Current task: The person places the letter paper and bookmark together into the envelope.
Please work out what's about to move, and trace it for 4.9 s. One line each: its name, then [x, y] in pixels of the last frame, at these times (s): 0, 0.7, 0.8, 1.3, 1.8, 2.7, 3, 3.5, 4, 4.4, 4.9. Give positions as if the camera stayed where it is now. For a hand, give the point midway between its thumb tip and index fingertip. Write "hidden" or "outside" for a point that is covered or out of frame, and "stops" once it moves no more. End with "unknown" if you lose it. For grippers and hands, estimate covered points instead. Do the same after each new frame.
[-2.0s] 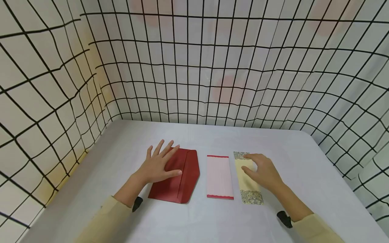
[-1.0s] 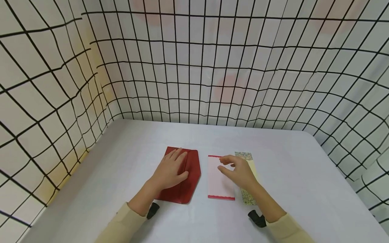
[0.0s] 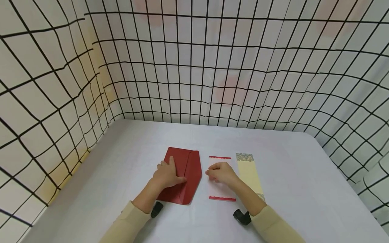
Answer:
right hand: [210, 172] [202, 173] [202, 173] [201, 173] [201, 170] [203, 170] [205, 170] [206, 171] [206, 171] [205, 168] [206, 162]

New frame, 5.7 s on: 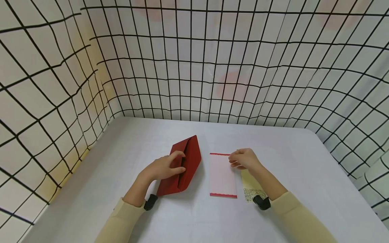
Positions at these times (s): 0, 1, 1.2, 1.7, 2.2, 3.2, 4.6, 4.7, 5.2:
pink letter paper with red edges: [222, 175] [222, 175] [222, 175] [221, 173] [223, 169] [217, 158] [198, 161] [197, 161] [192, 163]
right hand: [232, 157] [235, 170] [234, 171] [234, 167] [235, 161] [232, 150] [212, 153] [211, 153] [203, 155]

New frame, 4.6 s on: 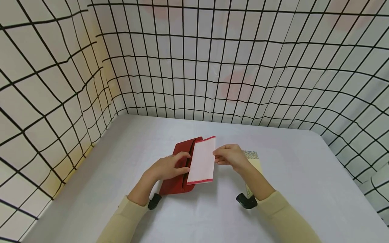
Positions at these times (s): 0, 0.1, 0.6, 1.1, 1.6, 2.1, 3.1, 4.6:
pink letter paper with red edges: [202, 161] [201, 161] [196, 163] [195, 164] [193, 166] [190, 168] [189, 168] hidden
right hand: [216, 154] [215, 154] [207, 155] [206, 156] [201, 159] [196, 160] [192, 163] [209, 159]

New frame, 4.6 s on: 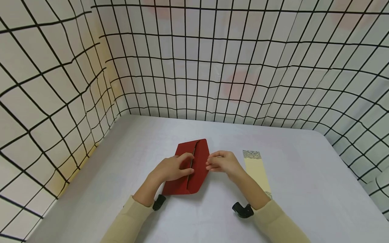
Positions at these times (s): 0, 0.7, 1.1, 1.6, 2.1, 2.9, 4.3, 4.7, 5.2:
cream bookmark with patterned ends: [257, 174] [257, 174] [257, 174] [257, 174] [257, 174] [258, 176] [250, 169] [244, 168] [233, 167]
right hand: [212, 159] [242, 160] [257, 163] [266, 167] [266, 171] [266, 173] [256, 164] [250, 163] [238, 162]

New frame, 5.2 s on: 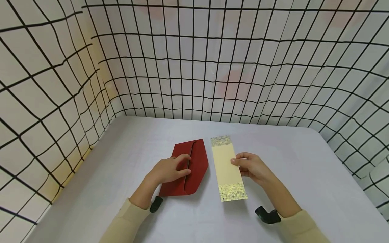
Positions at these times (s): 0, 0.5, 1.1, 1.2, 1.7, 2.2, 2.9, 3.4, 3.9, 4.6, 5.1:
cream bookmark with patterned ends: [227, 167] [213, 167] [205, 165] [204, 165] [201, 164] [197, 166] [194, 167] [191, 168] [190, 168] [190, 169] hidden
right hand: [234, 161] [221, 161] [213, 159] [213, 159] [211, 159] [207, 161] [202, 162] [198, 163] [194, 164] stops

